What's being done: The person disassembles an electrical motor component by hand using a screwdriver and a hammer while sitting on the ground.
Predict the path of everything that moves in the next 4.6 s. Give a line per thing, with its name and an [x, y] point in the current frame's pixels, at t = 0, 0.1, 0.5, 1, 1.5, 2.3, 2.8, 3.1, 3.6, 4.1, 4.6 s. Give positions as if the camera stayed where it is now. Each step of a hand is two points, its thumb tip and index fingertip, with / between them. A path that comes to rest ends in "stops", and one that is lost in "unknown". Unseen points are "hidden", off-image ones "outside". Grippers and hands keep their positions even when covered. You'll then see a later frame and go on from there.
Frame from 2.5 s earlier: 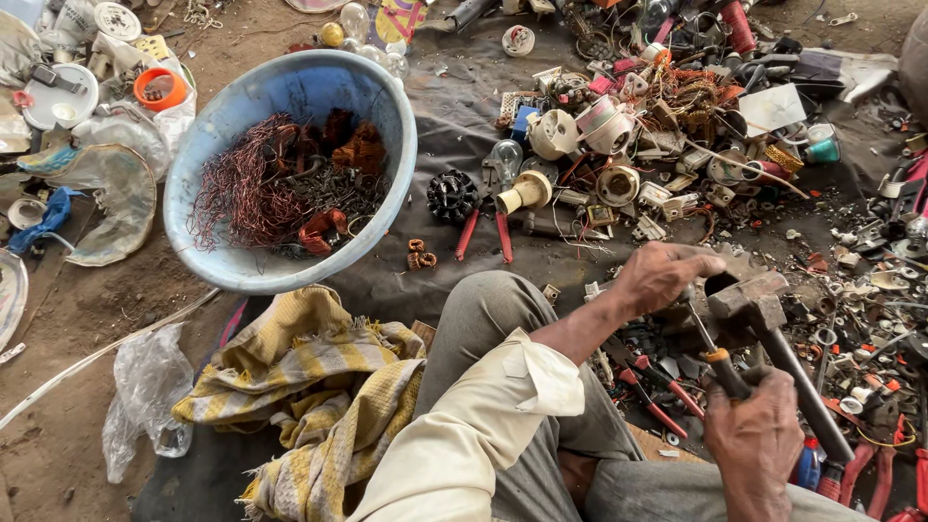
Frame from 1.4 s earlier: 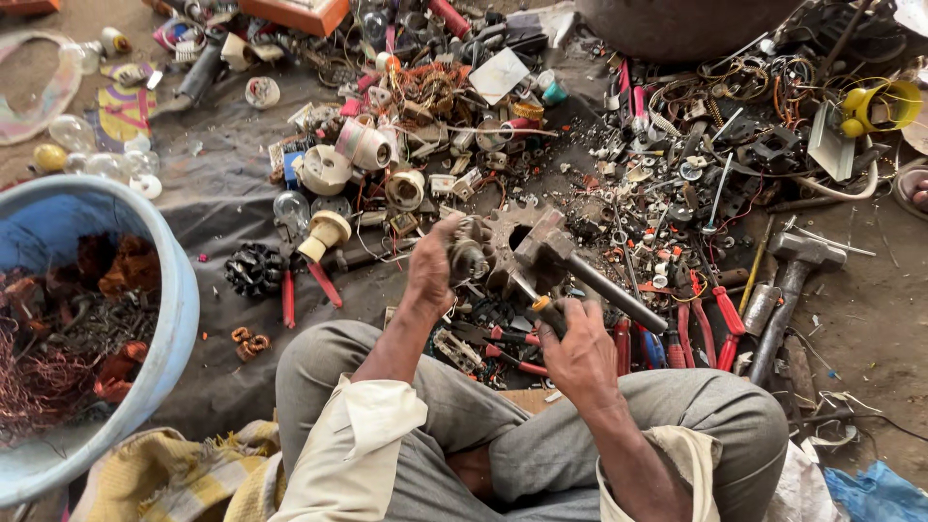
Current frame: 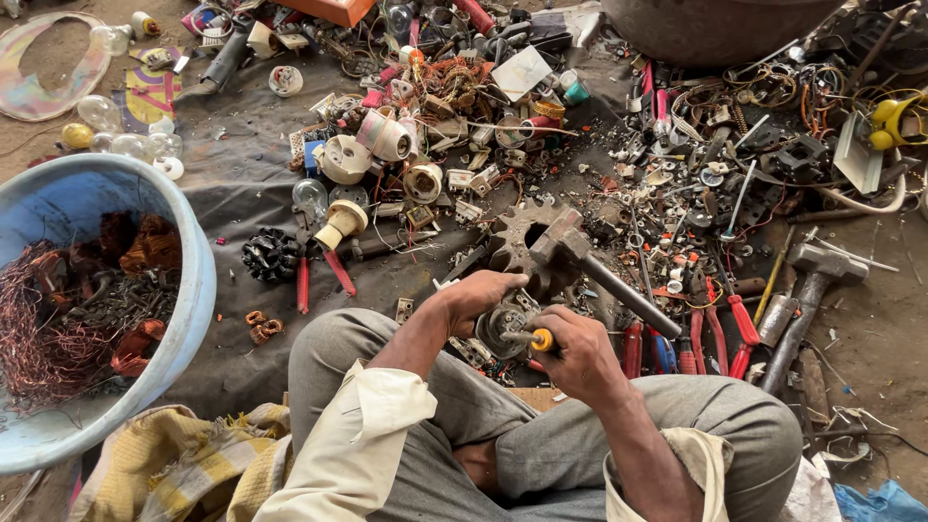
small round metal motor: [505, 326] [505, 325] [488, 276] [490, 265] [490, 268] [491, 264] [491, 270] [493, 273] [493, 275] hidden hidden
orange and black screwdriver: [536, 339] [533, 342] [543, 301] [534, 345] [534, 345] [535, 344] [539, 346] [531, 335] [531, 333] [532, 325] [537, 317]
left hand: [524, 275]/[526, 295] [523, 276]/[527, 294] [487, 229]/[513, 244] [483, 216]/[509, 225] [486, 218]/[513, 228] [486, 216]/[513, 227] [500, 227]/[521, 232] [508, 235]/[519, 234] [513, 236]/[508, 233] [511, 237]/[506, 233] [507, 232]/[499, 231]
right hand: [529, 344]/[529, 324] [529, 352]/[530, 325] [523, 318]/[532, 300] [530, 335]/[515, 336] [529, 333]/[514, 331] [529, 334]/[514, 329] [539, 333]/[515, 330] [521, 350]/[530, 312] [530, 347]/[546, 341] [529, 337]/[539, 322] [532, 330]/[548, 310]

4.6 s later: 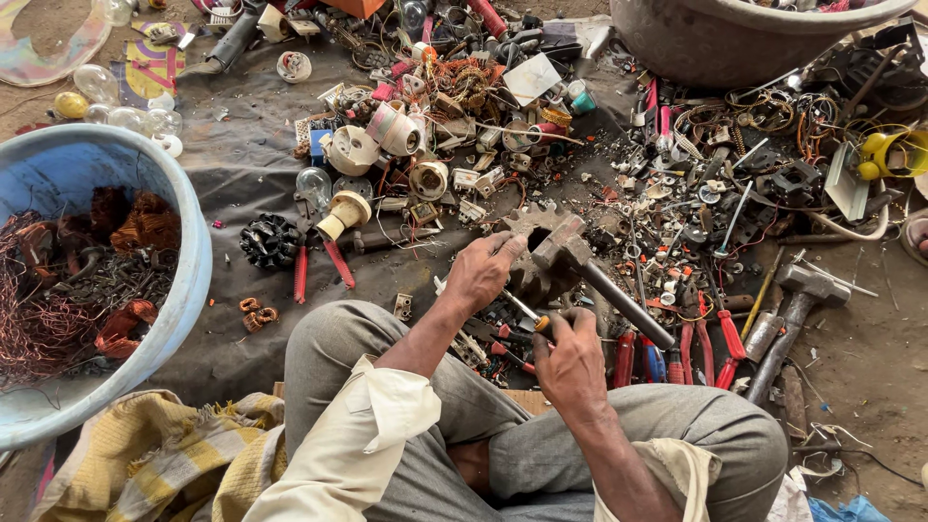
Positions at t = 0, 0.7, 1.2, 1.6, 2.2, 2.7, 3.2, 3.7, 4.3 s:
small round metal motor: hidden [510, 277] [477, 250] [484, 257] [478, 254] [482, 251] [491, 252] [494, 256] [497, 266]
thin green-handled screwdriver: hidden hidden hidden hidden [517, 329] [542, 290] [530, 296] [533, 299] [538, 308]
left hand: [520, 236]/[508, 234] [517, 232]/[510, 232] [469, 197]/[472, 198] [477, 200]/[480, 203] [466, 199]/[488, 214] [473, 200]/[503, 212] [486, 206]/[510, 214] [494, 216]/[515, 221] [502, 225]/[513, 230]
right hand: [537, 336]/[554, 317] [535, 332]/[550, 311] [516, 355]/[520, 337] [510, 347]/[511, 334] [517, 350]/[527, 341] [546, 299]/[539, 290] [535, 296]/[523, 294] [532, 301]/[524, 297] [527, 302]/[538, 292]

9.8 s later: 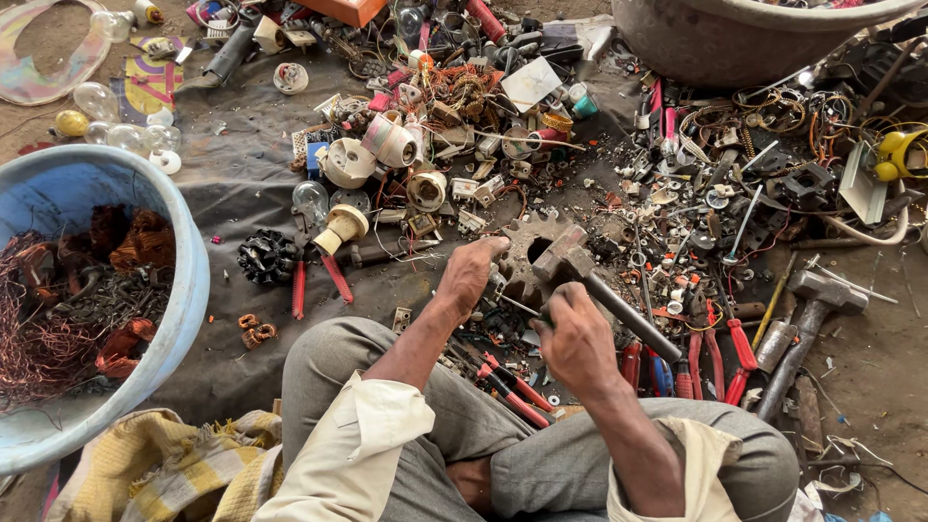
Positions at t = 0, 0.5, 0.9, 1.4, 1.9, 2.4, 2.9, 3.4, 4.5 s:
left hand: [499, 240]/[510, 238] [501, 241]/[509, 239] [502, 242]/[508, 241] [504, 240]/[509, 239] [508, 239]/[518, 250] [505, 240]/[506, 237] [503, 241]/[509, 240] [503, 243]/[508, 241] [504, 244]/[519, 257]
right hand: [529, 322]/[545, 312] [532, 318]/[547, 314] [534, 322]/[545, 313] [532, 326]/[545, 312] [530, 325]/[538, 323] [537, 321]/[549, 318] [533, 322]/[547, 314] [533, 322]/[546, 310] [516, 305]/[520, 301]

